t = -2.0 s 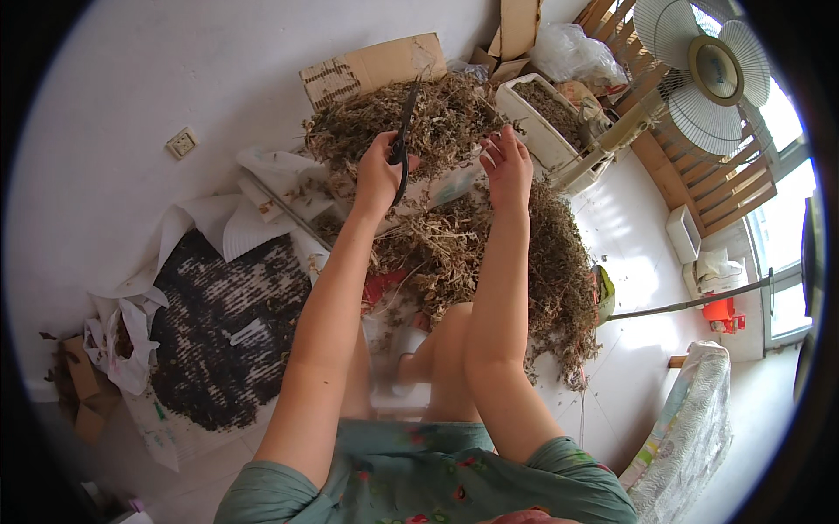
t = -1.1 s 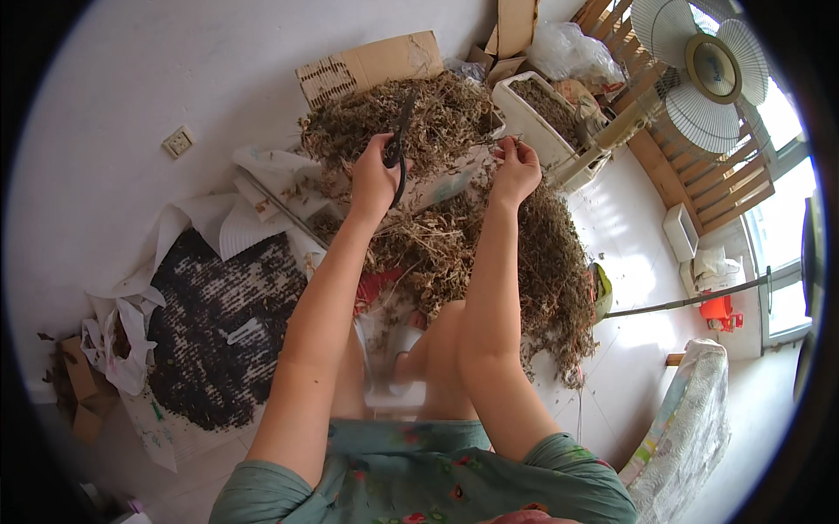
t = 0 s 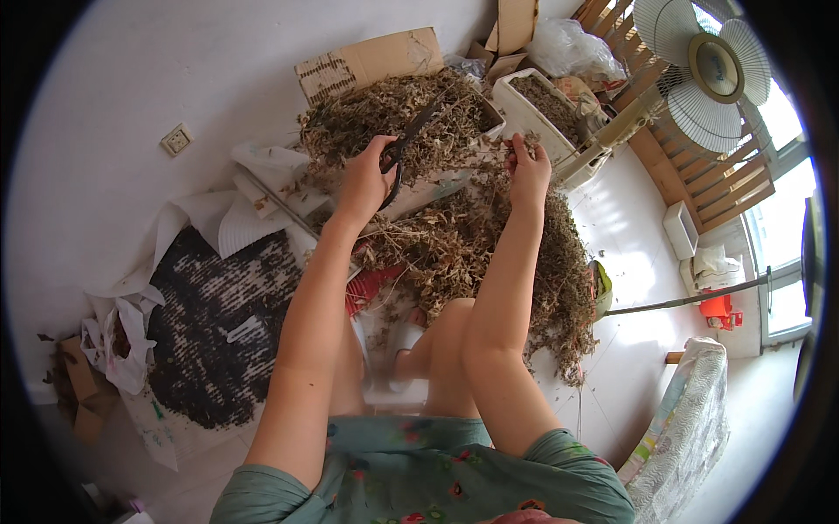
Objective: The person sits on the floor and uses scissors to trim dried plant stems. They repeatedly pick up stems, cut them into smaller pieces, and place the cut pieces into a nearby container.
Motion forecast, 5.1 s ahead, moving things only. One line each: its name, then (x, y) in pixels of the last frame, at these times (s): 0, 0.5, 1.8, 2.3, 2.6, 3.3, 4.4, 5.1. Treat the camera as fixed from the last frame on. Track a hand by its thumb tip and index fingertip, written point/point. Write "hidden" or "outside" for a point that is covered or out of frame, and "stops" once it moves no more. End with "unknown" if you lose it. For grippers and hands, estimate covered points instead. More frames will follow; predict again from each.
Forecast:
black scissors: (402, 144) (372, 142) (373, 141) (374, 142) (379, 138) (371, 142) (366, 144) (381, 141)
small dried leafy sprig: (522, 144) (556, 160) hidden hidden hidden hidden hidden hidden
left hand: (399, 163)/(394, 145) (371, 163)/(363, 145) (396, 156)/(378, 141) (400, 147)/(382, 135) (408, 144)/(385, 135) (398, 142)/(381, 133) (392, 144)/(382, 140) (404, 150)/(388, 138)
right hand: (518, 135)/(515, 140) (571, 157)/(564, 157) (509, 111)/(507, 101) (443, 132)/(432, 129) (419, 145)/(418, 145) (486, 159)/(497, 164) (439, 109)/(442, 108) (488, 112)/(483, 114)

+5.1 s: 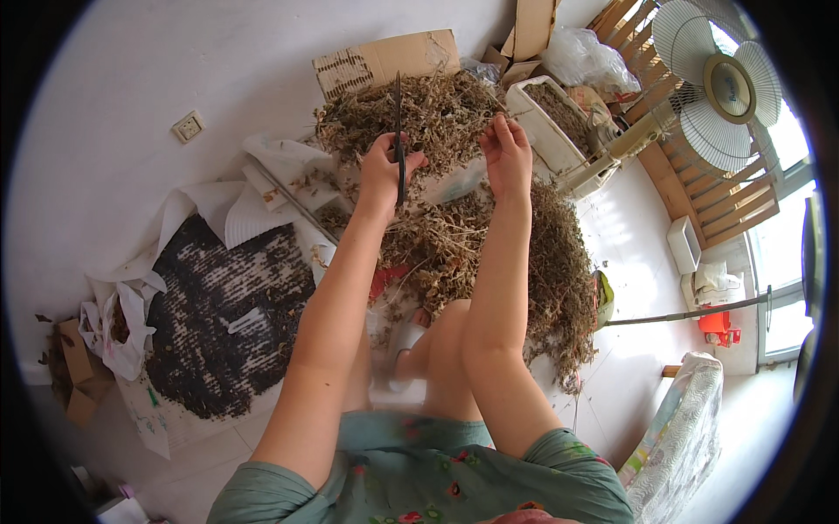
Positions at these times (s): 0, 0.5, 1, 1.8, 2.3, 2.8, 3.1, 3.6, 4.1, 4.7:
black scissors: (399, 141) (412, 132) (437, 145) (420, 139) (410, 141) (387, 142) (394, 146) (405, 149) (415, 151) (420, 160)
long dried plant stem: hidden hidden hidden hidden hidden hidden hidden (465, 142) (489, 142) (496, 154)
left hand: (422, 152)/(405, 138) (422, 149)/(407, 136) (433, 165)/(425, 146) (425, 159)/(413, 145) (430, 157)/(416, 145) (410, 145)/(397, 136) (420, 145)/(408, 138) (433, 149)/(432, 149) (442, 152)/(437, 149) (451, 158)/(436, 151)
right hand: (506, 119)/(500, 120) (515, 126)/(516, 137) (451, 129)/(462, 117) (437, 145)/(440, 144) (506, 125)/(508, 122) (519, 121)/(529, 116) (486, 138)/(484, 127) (455, 149)/(456, 130) (466, 135)/(464, 139) (493, 183)/(497, 191)

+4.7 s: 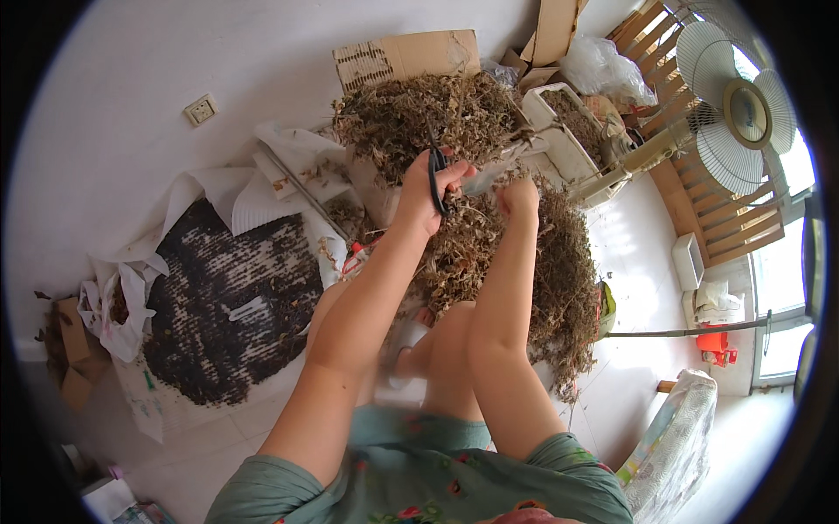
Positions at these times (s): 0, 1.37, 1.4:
black scissors: (434, 160) (454, 159) (458, 159)
right hand: (503, 185)/(507, 194) (545, 129)/(534, 119) (542, 128)/(531, 119)

